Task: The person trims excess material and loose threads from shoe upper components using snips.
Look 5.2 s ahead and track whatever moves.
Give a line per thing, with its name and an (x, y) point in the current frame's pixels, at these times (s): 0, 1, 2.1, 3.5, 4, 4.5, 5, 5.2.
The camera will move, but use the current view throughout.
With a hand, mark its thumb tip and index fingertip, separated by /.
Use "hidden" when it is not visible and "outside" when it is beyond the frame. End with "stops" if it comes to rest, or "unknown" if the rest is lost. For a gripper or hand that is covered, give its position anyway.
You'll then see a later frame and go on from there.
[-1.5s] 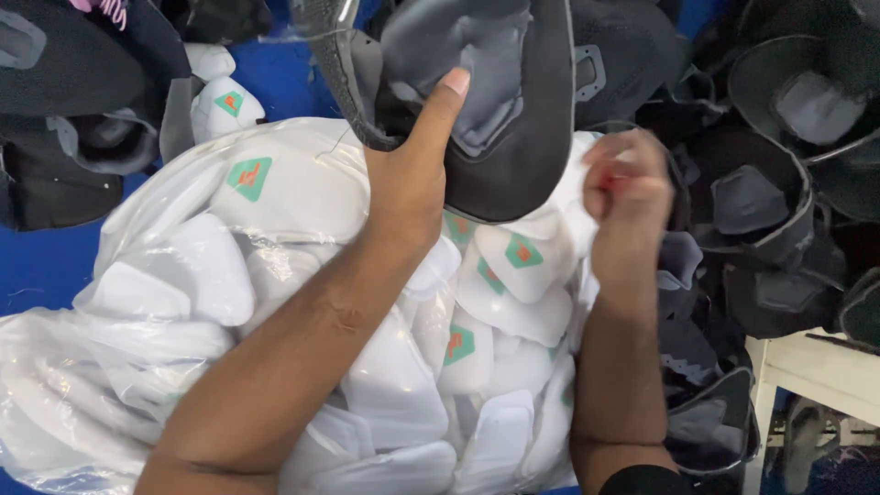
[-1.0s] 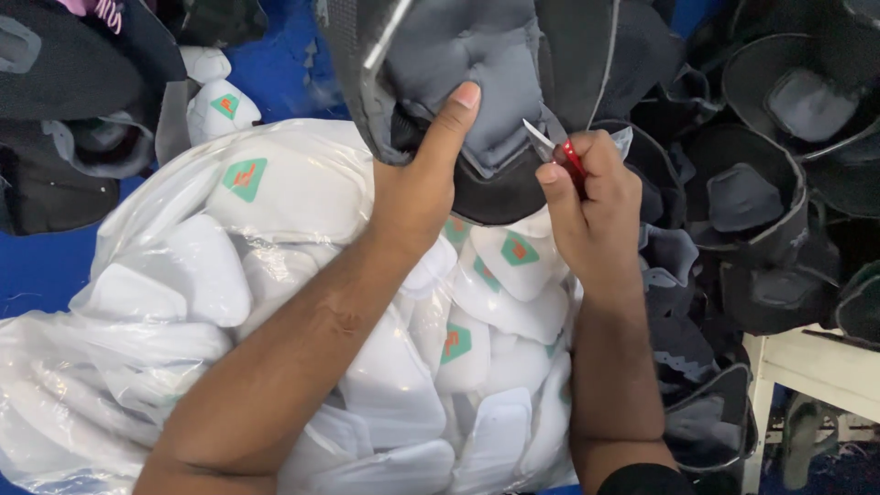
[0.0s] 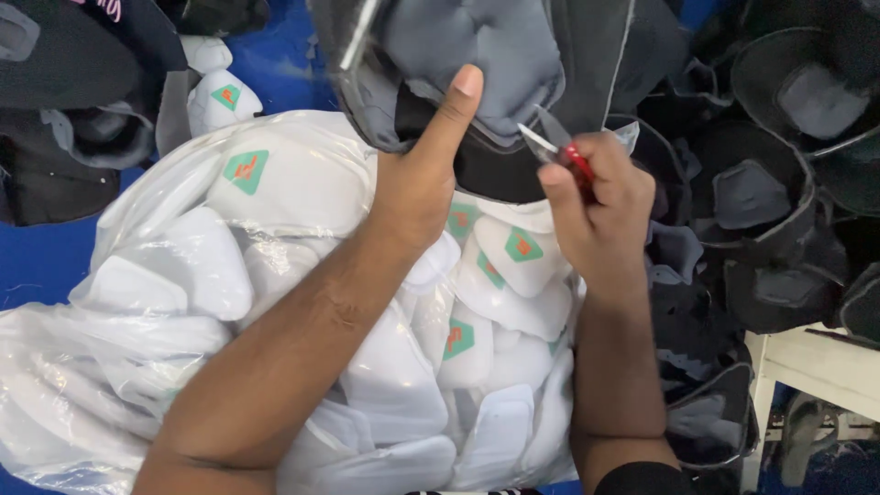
red-handled thread snips: (567, 154) (563, 147) (657, 150) (576, 149) (595, 145) (572, 145) (568, 158) (576, 152)
black knit shoe upper with grey trim: (481, 76) (514, 77) (586, 105) (521, 131) (515, 147) (536, 147) (527, 142) (535, 143)
left hand: (463, 78)/(454, 37) (502, 146)/(504, 92) (553, 204)/(564, 149) (489, 95)/(493, 81) (477, 85)/(499, 75) (517, 117)/(527, 127) (490, 94)/(509, 104) (515, 114)/(524, 128)
right hand: (548, 162)/(567, 166) (579, 156)/(573, 187) (636, 135)/(616, 146) (555, 155)/(577, 162) (583, 155)/(590, 176) (563, 152)/(575, 163) (538, 164)/(576, 166) (550, 157)/(581, 171)

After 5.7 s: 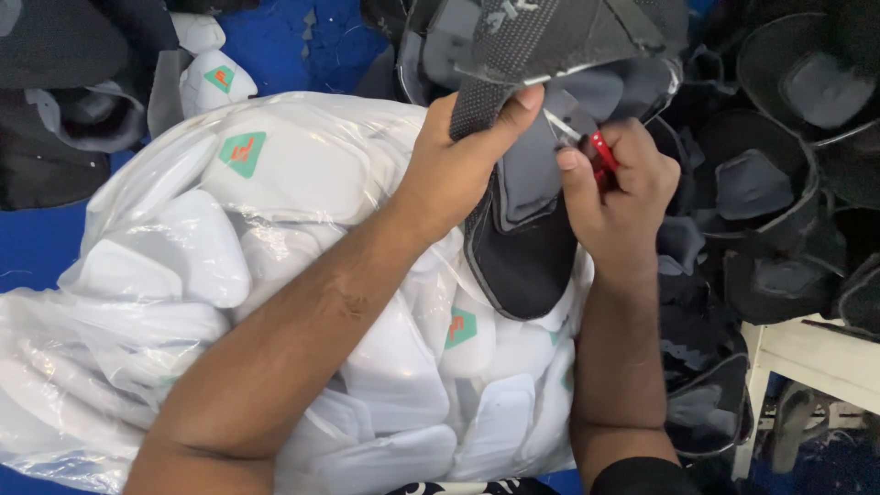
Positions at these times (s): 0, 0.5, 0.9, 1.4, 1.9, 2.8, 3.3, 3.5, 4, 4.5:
red-handled thread snips: (588, 142) (578, 144) hidden hidden hidden (687, 118) (717, 153) (704, 130) (703, 153) (740, 151)
black knit shoe upper with grey trim: (547, 131) (528, 123) (535, 123) (625, 96) (616, 96) (581, 108) (566, 126) (576, 140) (575, 154) (591, 145)
left hand: (528, 97)/(535, 119) (473, 56)/(499, 44) (486, 66)/(514, 56) (536, 109)/(527, 68) (541, 109)/(507, 58) (465, 52)/(508, 44) (489, 63)/(541, 82) (556, 138)/(532, 76) (562, 172)/(548, 137) (521, 99)/(460, 35)
right hand: (567, 146)/(592, 161) (553, 151)/(583, 166) (640, 142)/(623, 164) (701, 118)/(676, 71) (693, 118)/(657, 80) (671, 107)/(647, 81) (672, 134)/(651, 161) (659, 111)/(643, 97) (654, 145)/(630, 121) (724, 139)/(672, 94)

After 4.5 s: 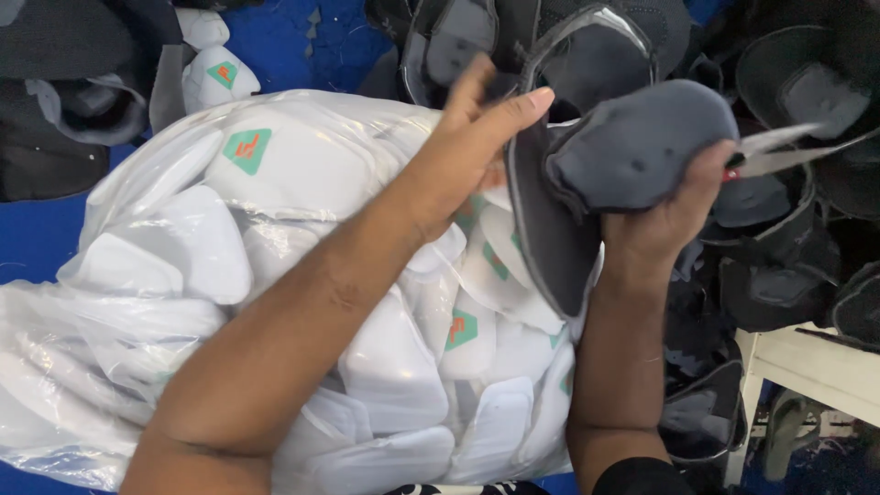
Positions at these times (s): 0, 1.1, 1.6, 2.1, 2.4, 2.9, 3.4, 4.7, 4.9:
red-handled thread snips: (745, 161) (596, 127) (696, 114) (724, 129) (741, 138) (722, 108) hidden (712, 142) (714, 136)
black knit shoe upper with grey trim: (598, 151) (560, 101) (565, 104) (577, 119) (631, 115) (598, 109) (641, 98) (602, 110) (602, 104)
left hand: (531, 103)/(471, 39) (536, 102)/(522, 56) (547, 116)/(529, 57) (529, 90)/(557, 65) (566, 140)/(575, 123) (544, 174)/(576, 110) (395, 34)/(426, 21) (462, 42)/outside (455, 35)/outside
right hand: (730, 148)/(679, 103) (571, 130)/(597, 138) (693, 144)/(666, 141) (666, 109)/(629, 69) (700, 121)/(673, 93) (706, 128)/(661, 90) (678, 145)/(682, 92) (649, 151)/(638, 108) (652, 146)/(646, 92)

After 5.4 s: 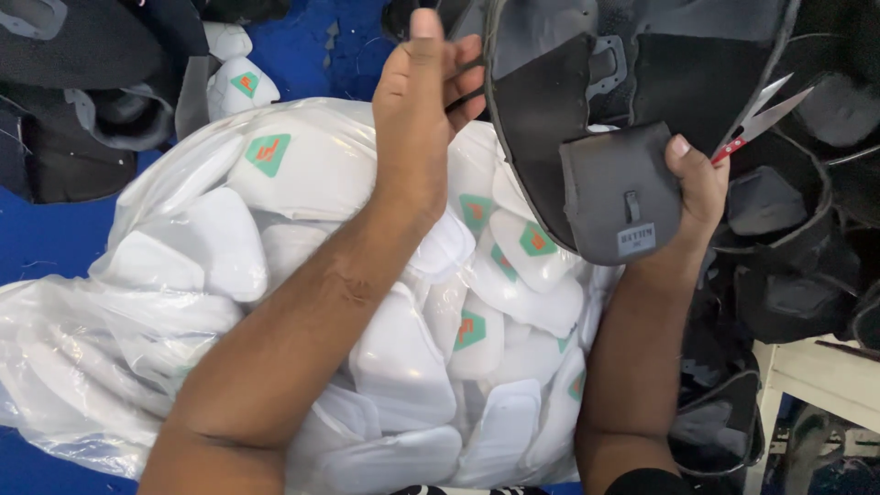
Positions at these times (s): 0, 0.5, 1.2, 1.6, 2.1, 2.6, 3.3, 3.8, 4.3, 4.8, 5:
red-handled thread snips: (740, 138) (741, 133) (672, 128) (728, 142) (637, 142) (721, 138) (636, 182) (633, 139) (652, 132) (664, 121) (609, 145)
black knit shoe upper with grey trim: (626, 103) (631, 98) (609, 110) (550, 74) (514, 50) (527, 66) (518, 48) (531, 59) (547, 67) (555, 60) (548, 58)
left hand: (416, 31)/(449, 68) (453, 38)/(487, 33) (477, 65)/(517, 81) (473, 51)/(511, 60) (525, 131)/(546, 120) (532, 154)/(551, 153) (496, 69)/(502, 26) (531, 133)/(516, 90) (541, 136)/(564, 121) (516, 157)/(552, 94) (522, 147)/(539, 126)
right hand: (677, 144)/(651, 121) (691, 140)/(635, 133) (631, 136)/(614, 117) (803, 138)/(707, 126) (612, 144)/(630, 137) (714, 172)/(679, 155) (586, 159)/(607, 144) (612, 138)/(626, 146) (631, 129)/(641, 144) (665, 148)/(638, 151) (588, 151)/(603, 158)

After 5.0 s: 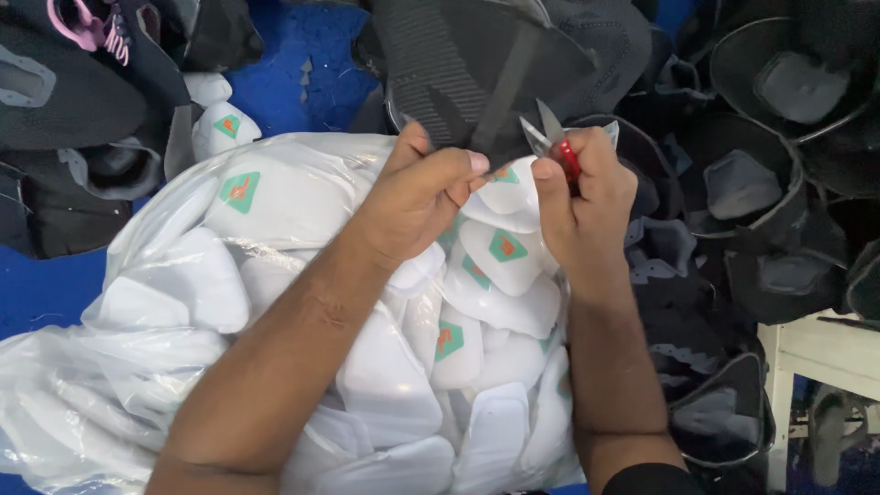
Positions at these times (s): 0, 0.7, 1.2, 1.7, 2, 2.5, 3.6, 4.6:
red-handled thread snips: (558, 148) (571, 135) (587, 123) (573, 151) (562, 160) (682, 132) hidden (638, 150)
black knit shoe upper with grey trim: (481, 76) (482, 84) (493, 92) (489, 91) (483, 99) (482, 98) (565, 145) (496, 128)
left hand: (471, 161)/(483, 139) (492, 177)/(507, 155) (485, 187)/(499, 173) (480, 171)/(491, 163) (492, 146)/(500, 142) (493, 164)/(499, 164) (404, 81)/(531, 109) (392, 110)/(473, 77)
right hand: (537, 156)/(557, 160) (563, 144)/(568, 169) (590, 144)/(579, 177) (546, 154)/(574, 167) (532, 165)/(567, 173) (701, 142)/(642, 161) (647, 125)/(643, 116) (572, 153)/(644, 72)

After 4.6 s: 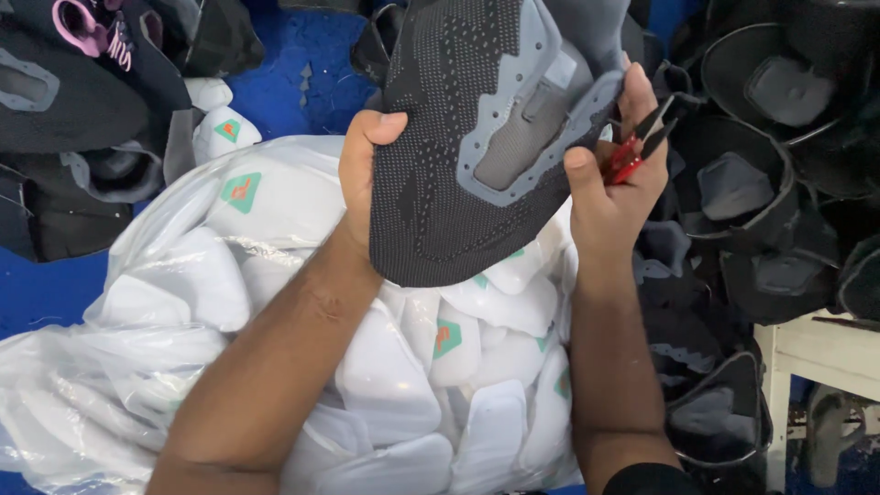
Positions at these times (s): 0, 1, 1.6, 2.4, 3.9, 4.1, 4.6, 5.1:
red-handled thread snips: (634, 151) (658, 122) (692, 128) (685, 81) (640, 119) (639, 125) (657, 205) (708, 219)
black knit shoe upper with grey trim: (495, 131) (533, 89) outside hidden hidden hidden hidden hidden
black knit shoe upper with grey trim: hidden hidden hidden hidden (481, 96) (466, 30) (494, 104) (545, 124)
left hand: (395, 114)/(472, 82) (479, 131)/(475, 75) (394, 36)/outside (537, 160)/(534, 136) (359, 92)/(443, 44) (389, 119)/(443, 58) (407, 126)/(450, 69) (446, 116)/(488, 74)
right hand: (570, 155)/(640, 76) (607, 120)/(610, 78) (736, 103)/(675, 111) (659, 71)/(643, 87) (618, 137)/(576, 131) (612, 143)/(572, 139) (621, 219)/(582, 210) (661, 223)/(637, 216)

